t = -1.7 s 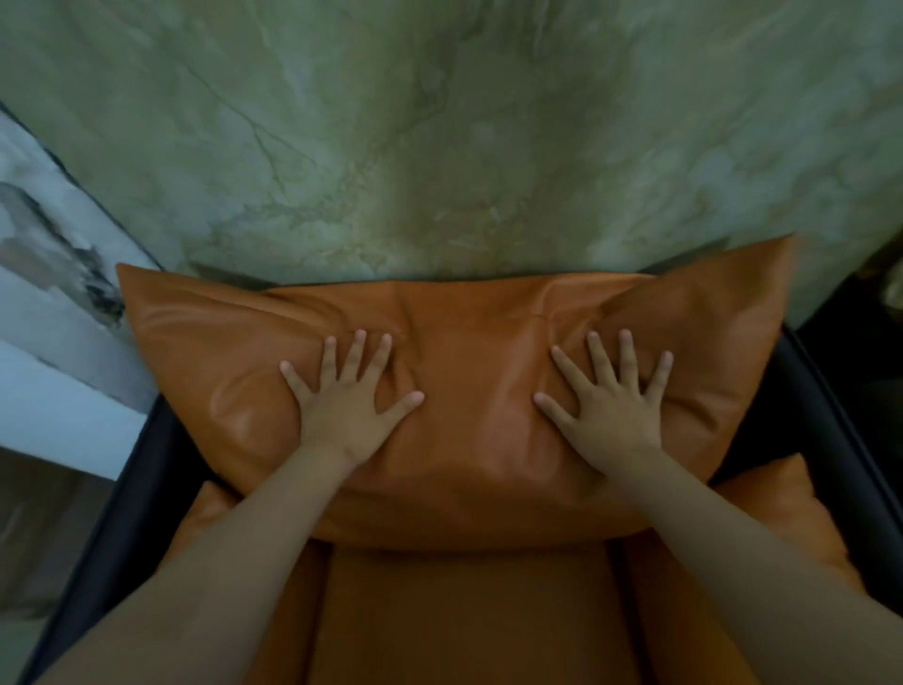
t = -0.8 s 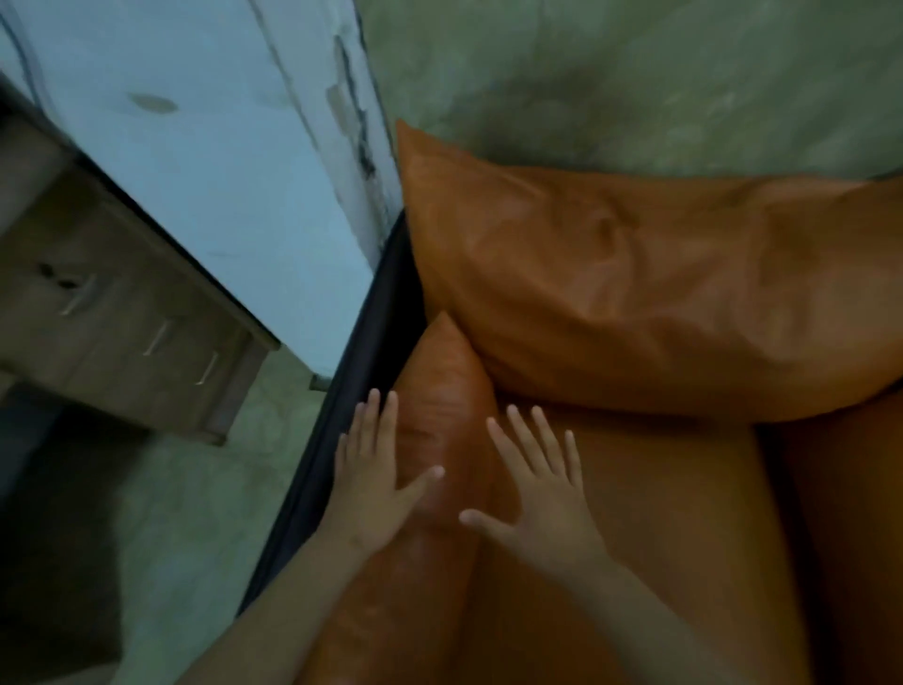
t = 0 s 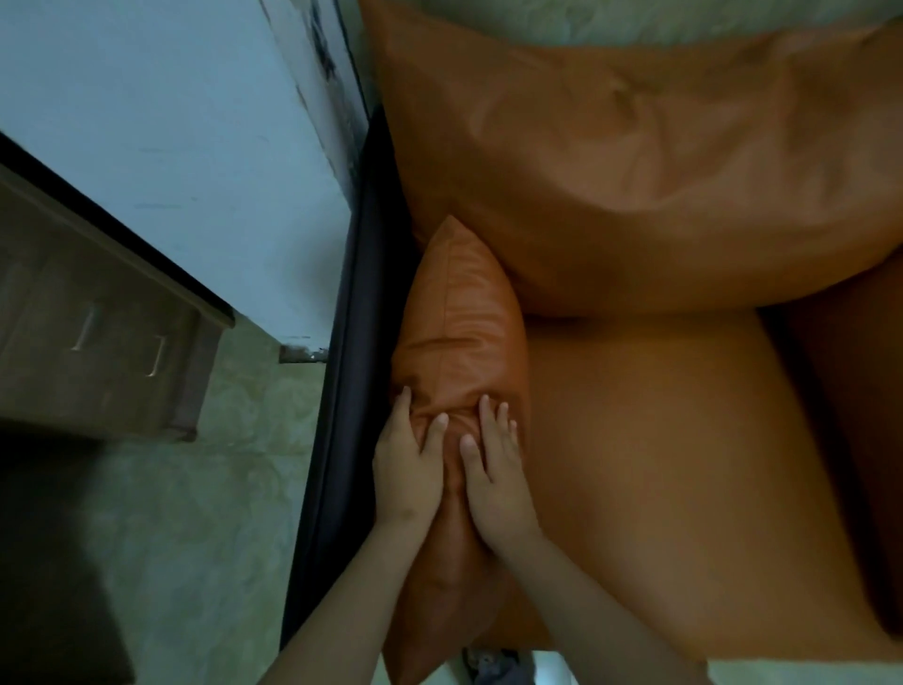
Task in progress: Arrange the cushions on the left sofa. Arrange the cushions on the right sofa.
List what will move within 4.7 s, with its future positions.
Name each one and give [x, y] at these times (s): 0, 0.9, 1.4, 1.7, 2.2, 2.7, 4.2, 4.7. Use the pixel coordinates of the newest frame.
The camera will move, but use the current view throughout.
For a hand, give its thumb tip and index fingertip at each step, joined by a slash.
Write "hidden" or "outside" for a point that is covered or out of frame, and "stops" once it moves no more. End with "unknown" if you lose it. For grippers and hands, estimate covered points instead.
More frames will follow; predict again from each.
large orange leather cushion: [649, 177] [649, 177] [649, 177] [649, 177] [649, 177] [683, 149] hidden hidden
small orange leather cushion: [454, 438] [398, 417] [398, 417] [398, 417] [398, 417] [398, 417] hidden hidden
small orange leather cushion: [854, 410] [854, 410] [801, 407] [800, 403] [880, 407] [880, 407] [880, 407] hidden
left hand: [441, 410]/[405, 381] outside/[874, 442] outside outside [754, 306]/[750, 234] [662, 233]/[695, 170] unknown
right hand: [464, 432]/[487, 391] outside outside outside [849, 289]/[853, 230] [705, 193]/[724, 142] unknown

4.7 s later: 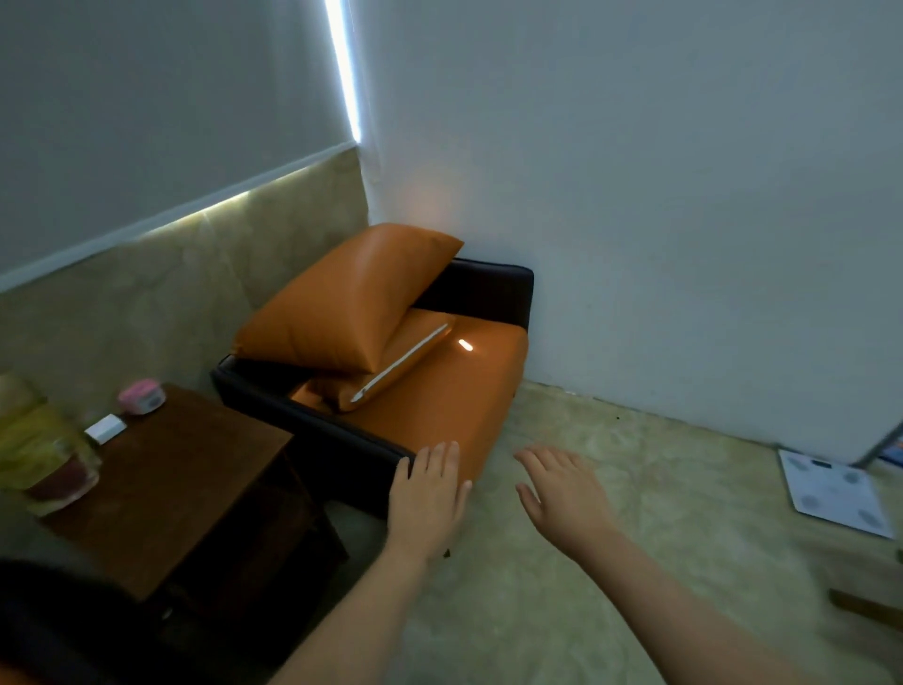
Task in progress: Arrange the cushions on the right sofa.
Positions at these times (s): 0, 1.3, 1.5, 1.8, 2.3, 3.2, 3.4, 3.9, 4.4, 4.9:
small orange leather cushion: [388, 360] [388, 360] [388, 360] [388, 360] [388, 360] [413, 352] [406, 354] [397, 370] [406, 367] [411, 369]
left hand: [466, 487]/[448, 470] [427, 320]/[406, 314] [415, 316]/[395, 311] [416, 314]/[397, 310] [424, 330]/[405, 327] [420, 351]/[405, 337] [421, 359]/[405, 344] [429, 376]/[406, 378] [436, 344]/[397, 352] [439, 352]/[397, 355]
right hand: [520, 489]/[519, 466] [450, 308]/[437, 290] [435, 316]/[421, 299] [428, 313]/[413, 301] [431, 332]/[421, 317] [430, 334]/[420, 316] [436, 347]/[425, 327] [436, 377]/[430, 360] [427, 345]/[427, 336] [425, 350]/[418, 351]

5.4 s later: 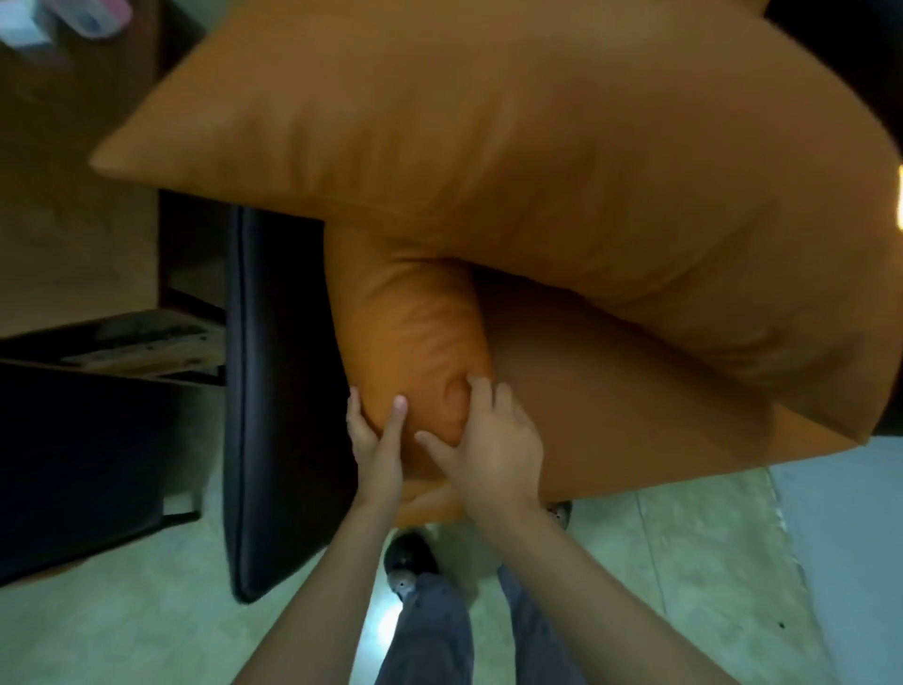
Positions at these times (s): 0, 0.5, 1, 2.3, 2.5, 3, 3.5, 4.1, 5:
large orange leather cushion: [564, 155] [564, 155] [564, 155] [564, 155] [564, 155] [564, 155] [532, 154] [535, 153] [528, 165]
small orange leather cushion: [412, 346] [376, 350] [372, 395] [415, 315] stops
small orange leather cushion: hidden hidden hidden [685, 9] [685, 9] [685, 9] [614, 38] [613, 62] [675, 39]
left hand: [407, 392]/[355, 382] [373, 454]/[323, 424] [328, 497]/[347, 488] [701, 107]/outside outside outside [597, 19]/[548, 14] [585, 40]/[540, 30] [602, 48]/[558, 27]
right hand: [414, 431]/[470, 378] [355, 406]/[441, 358] [328, 506]/[404, 446] [748, 120]/outside outside outside [614, 40]/outside [590, 78]/[601, 23] [668, 52]/outside

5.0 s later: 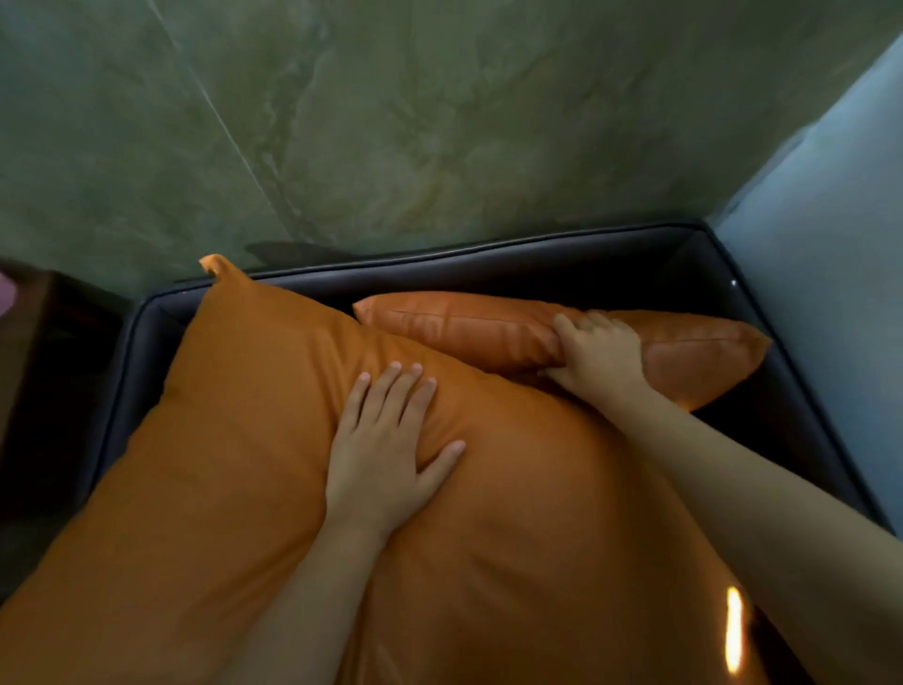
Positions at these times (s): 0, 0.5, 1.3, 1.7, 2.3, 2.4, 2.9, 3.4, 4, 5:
large orange leather cushion: [395, 516] [390, 528] [377, 543] [429, 565] [429, 565] [429, 565] [429, 565] [397, 528] [388, 563] [433, 663]
small orange leather cushion: [557, 346] [593, 344] [880, 553] outside [902, 564] stops
left hand: [458, 436]/[426, 386] [461, 451]/[426, 394] [526, 636]/[496, 485] outside/[658, 621] outside/[653, 591] outside/[655, 592] outside/[456, 584] [332, 611]/[380, 533] outside/[563, 590] outside
right hand: [545, 377]/[563, 332] [590, 393]/[612, 354] [866, 582]/outside outside outside outside outside/[651, 646] outside/[548, 583] outside outside

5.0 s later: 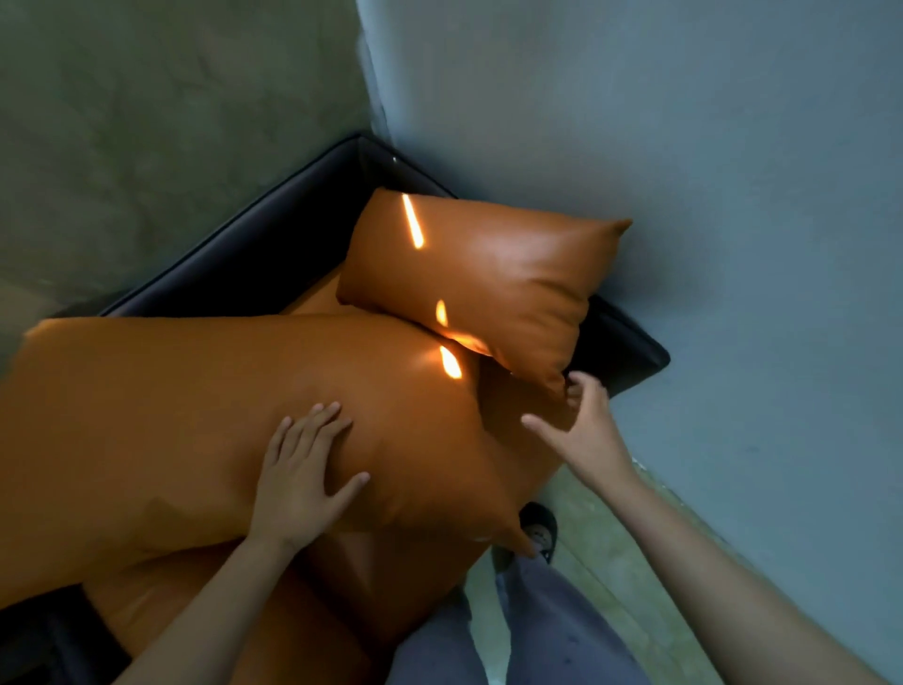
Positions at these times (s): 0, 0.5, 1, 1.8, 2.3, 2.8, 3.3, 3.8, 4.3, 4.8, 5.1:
large orange leather cushion: [226, 438] [251, 429] [259, 428] [261, 429] [247, 472] [256, 467] [250, 467] [233, 463] [233, 463] [232, 474] [236, 474]
small orange leather cushion: [480, 282] [479, 273] [501, 273] [509, 302] [541, 367] [533, 364] [517, 373] stops
left hand: [368, 469]/[348, 420] [403, 448]/[351, 406] [463, 444]/[422, 388] [503, 497]/[486, 480] [467, 599]/[449, 589] [473, 609]/[460, 593] [468, 628]/[470, 576] [245, 650]/[192, 566] outside outside outside
right hand: [522, 416]/[567, 376] [539, 275]/[592, 279] [550, 295]/[595, 262] [569, 350]/[618, 311] [581, 436]/[629, 404] [595, 424]/[626, 427] [564, 451]/[602, 445] [363, 572]/[359, 540] [291, 651]/[305, 555] [393, 644]/[476, 577] [398, 649]/[479, 596]

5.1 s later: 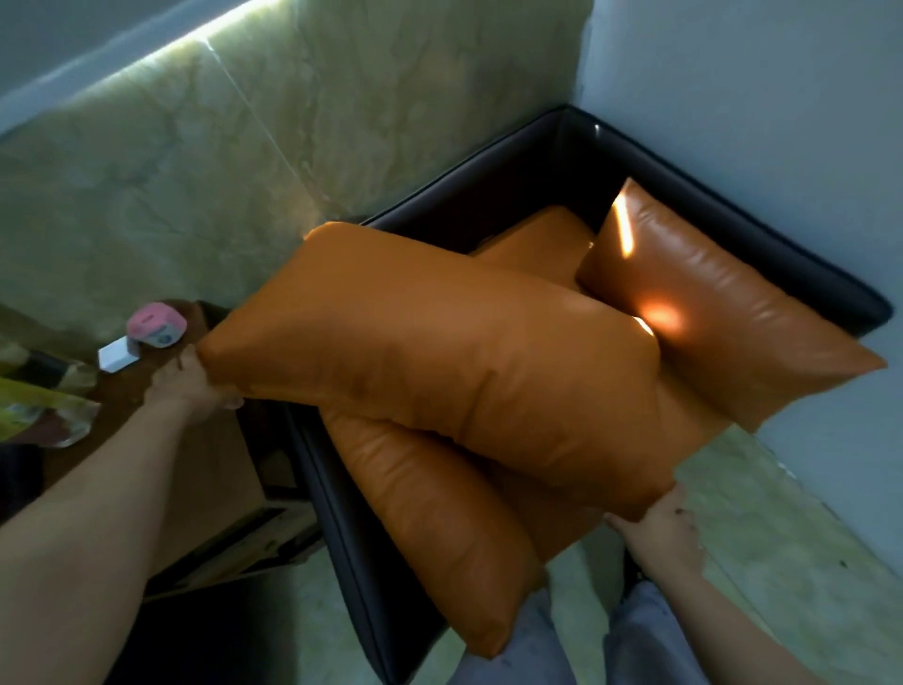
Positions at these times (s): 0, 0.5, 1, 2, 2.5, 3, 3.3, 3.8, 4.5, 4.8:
large orange leather cushion: [451, 360] [451, 359] [456, 338] [469, 297] [405, 199] [421, 193] [441, 224] [436, 232] [433, 259] [441, 250]
left hand: [243, 408]/[196, 365] [225, 388]/[204, 382] [197, 318]/[180, 314] [7, 288]/[5, 329] outside/[16, 230] [124, 145]/[117, 192] [215, 148]/[192, 175] [398, 158]/[361, 138] [420, 176]/[400, 191] [427, 168]/[410, 190]
right hand: [601, 515]/[678, 489] [613, 513]/[661, 487] [668, 433]/[676, 437] [755, 51]/[734, 46] outside outside [546, 111]/[551, 102] [463, 165]/[474, 143] [484, 167]/[493, 172] [505, 151]/[510, 172]

